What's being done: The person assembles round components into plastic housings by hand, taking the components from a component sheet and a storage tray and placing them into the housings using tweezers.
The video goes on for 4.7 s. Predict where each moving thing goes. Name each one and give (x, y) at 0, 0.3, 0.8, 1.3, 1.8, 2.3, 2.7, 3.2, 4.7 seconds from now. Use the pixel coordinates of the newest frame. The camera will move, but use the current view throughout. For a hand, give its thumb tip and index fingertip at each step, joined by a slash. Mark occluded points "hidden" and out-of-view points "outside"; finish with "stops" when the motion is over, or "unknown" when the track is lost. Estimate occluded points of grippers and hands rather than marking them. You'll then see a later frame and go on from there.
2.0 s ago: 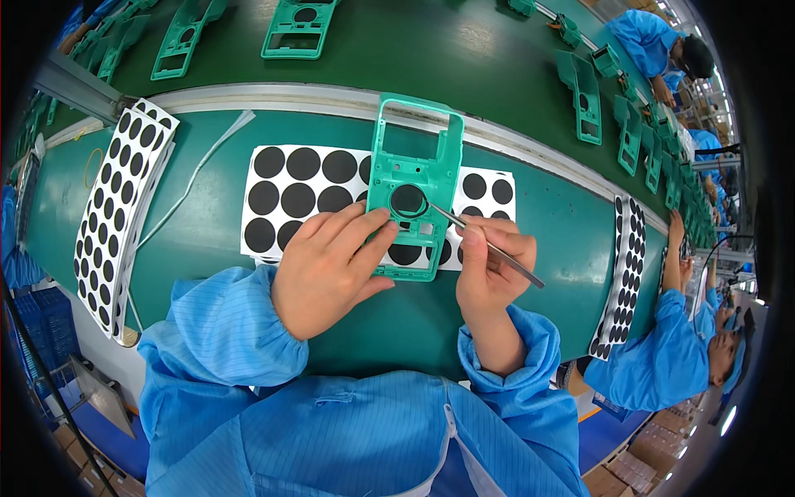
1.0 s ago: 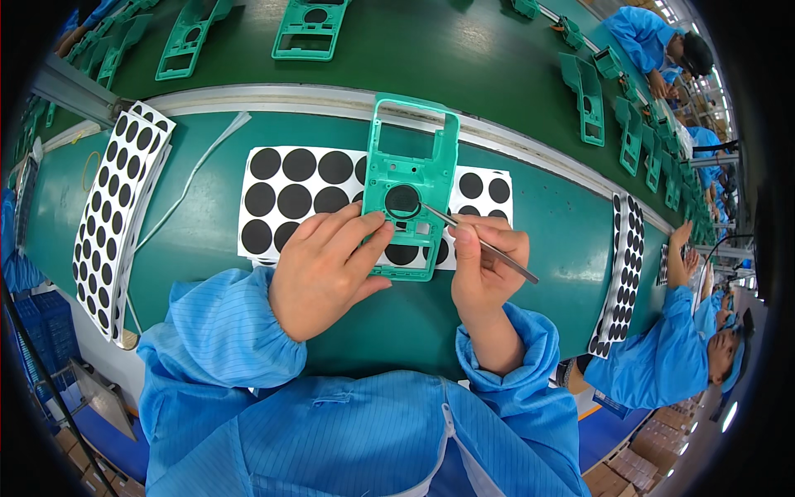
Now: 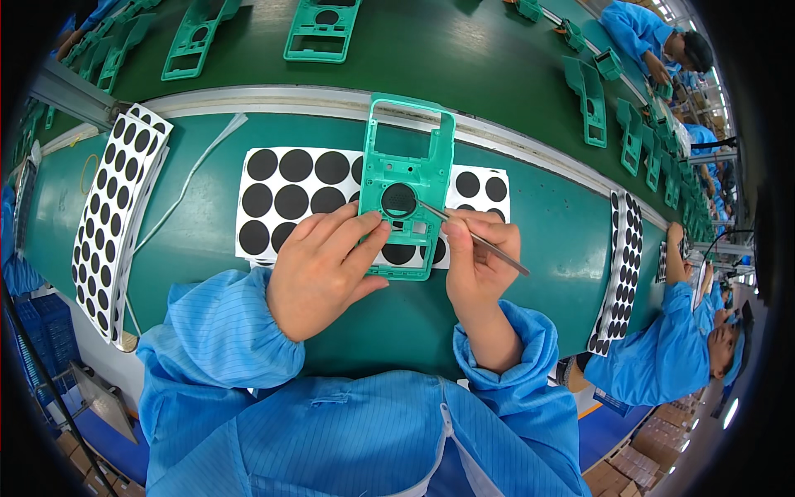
green plastic housing: (405, 185) (405, 186) (405, 185) (411, 188) (410, 193) (407, 187) (407, 188) (405, 192) (532, 80)
thin black adhesive ring: (399, 201) (399, 201) (399, 200) (403, 201) (403, 206) (399, 201) (397, 202) (395, 208) (531, 84)
left hand: (372, 287)/(387, 231) (372, 287)/(387, 231) (372, 287)/(387, 231) (405, 268)/(406, 198) (397, 247)/(410, 193) (394, 249)/(394, 214) (396, 248)/(400, 219) (398, 249)/(403, 221) (409, 273)/(418, 197)
right hand: (449, 226)/(468, 225) (448, 224)/(465, 222) (442, 223)/(460, 224) (433, 227)/(450, 228) (437, 224)/(453, 223) (437, 227)/(448, 226) (438, 224)/(449, 226) (440, 224)/(450, 226) (543, 103)/(549, 113)

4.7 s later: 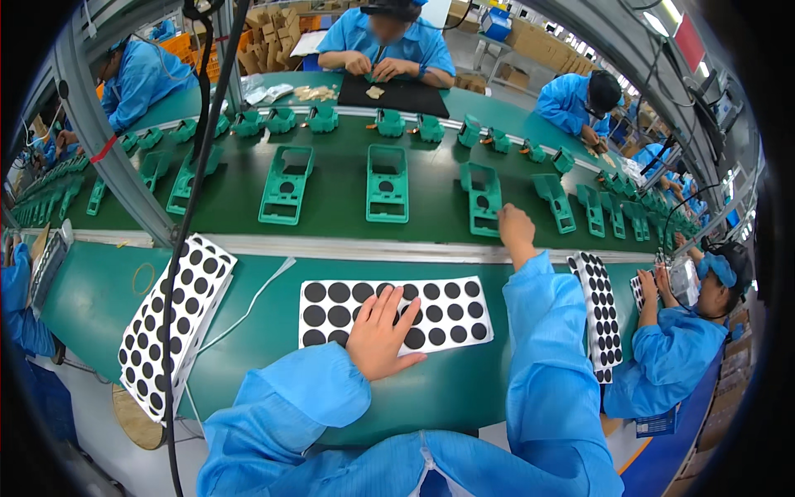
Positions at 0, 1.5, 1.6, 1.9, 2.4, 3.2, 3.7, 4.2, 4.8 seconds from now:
metal tweezers: hidden (455, 293) (455, 294) (454, 294) (442, 324) (441, 325) (448, 318) (478, 287) (445, 275)
green plastic housing: (482, 199) (503, 200) stops
thin black adhesive ring: (482, 203) (500, 200) stops
thin black adhesive ring: hidden (405, 313) (405, 313) (405, 313) (406, 316) (407, 315) (405, 316) (420, 306) hidden
left hand: (422, 357)/(418, 303) (405, 356)/(413, 316) (405, 356)/(413, 316) (406, 355)/(412, 316) (405, 355)/(402, 315) (407, 354)/(400, 310) (408, 354)/(409, 308) (400, 356)/(398, 300) (261, 169)/(252, 168)
right hand: (497, 211)/(503, 217) (441, 290)/(448, 291) (440, 290)/(448, 291) (437, 292)/(447, 292) (420, 319)/(429, 322) (419, 321)/(429, 321) (423, 319)/(431, 319) (475, 282)/(479, 285) (434, 266)/(435, 277)

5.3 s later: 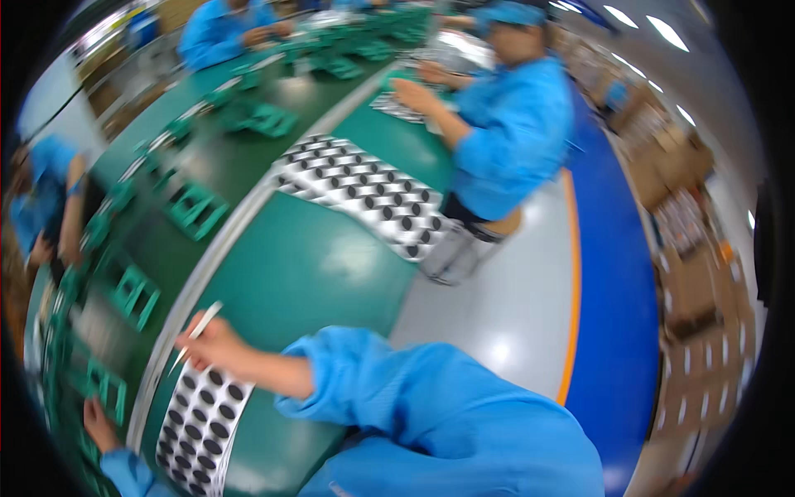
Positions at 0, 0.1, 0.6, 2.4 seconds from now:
metal tweezers: (195, 335) (201, 330) (205, 363) (216, 405)
green plastic housing: (102, 388) (104, 400) (178, 431) (211, 392)
thin black adhesive ring: hidden hidden (188, 397) (201, 421)
left hand: (95, 397)/(96, 396) (108, 411)/(106, 406) (205, 438)/(196, 432) (248, 463)/(212, 441)
right hand: (179, 337)/(189, 337) (187, 330)/(197, 329) (192, 365)/(201, 354) (209, 411)/(208, 402)

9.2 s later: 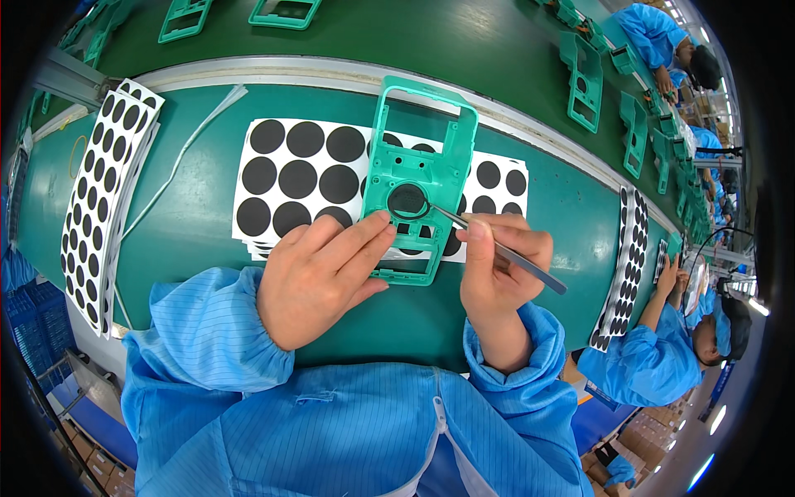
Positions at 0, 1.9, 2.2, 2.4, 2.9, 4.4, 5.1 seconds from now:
metal tweezers: (499, 248) (491, 239) (485, 239) (488, 243) (481, 243) (478, 242) (485, 244)
right hand: (468, 226)/(497, 231) (453, 213)/(478, 217) (448, 213)/(473, 217) (448, 216)/(473, 223) (438, 217)/(461, 221) (437, 222)/(454, 227) (447, 220)/(464, 228)

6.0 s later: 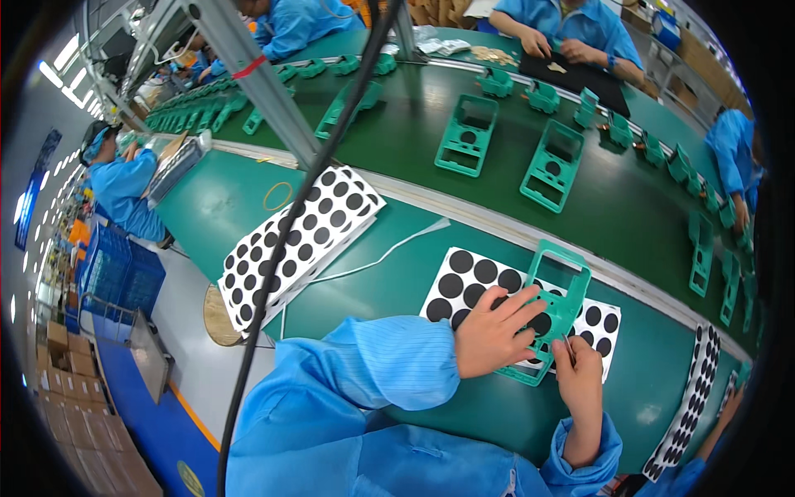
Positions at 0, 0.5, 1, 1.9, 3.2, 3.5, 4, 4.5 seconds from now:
metal tweezers: (570, 352) (606, 313) (637, 273) hidden (633, 338) (615, 324) (617, 326) (576, 360)
green plastic housing: (547, 311) (628, 222) (652, 227) stops
green plastic housing: (467, 134) (467, 134) (467, 134) (467, 134) (467, 134) (496, 141) (511, 180) (517, 309)
thin black adhesive ring: (539, 323) (629, 224) (645, 222) stops
thin black adhesive ring: hidden hidden (527, 344) (527, 344) (567, 307) (564, 294) (566, 296) (524, 320)
left hand: (526, 356)/(530, 335) (513, 373)/(546, 321) (504, 359)/(526, 314) (493, 372)/(528, 350) (500, 347)/(531, 305) (485, 144)/(467, 121) (485, 178)/(485, 168) (484, 328)/(486, 280)
right hand: (559, 343)/(562, 361) (644, 241)/(647, 249) (662, 245)/(637, 257) unknown

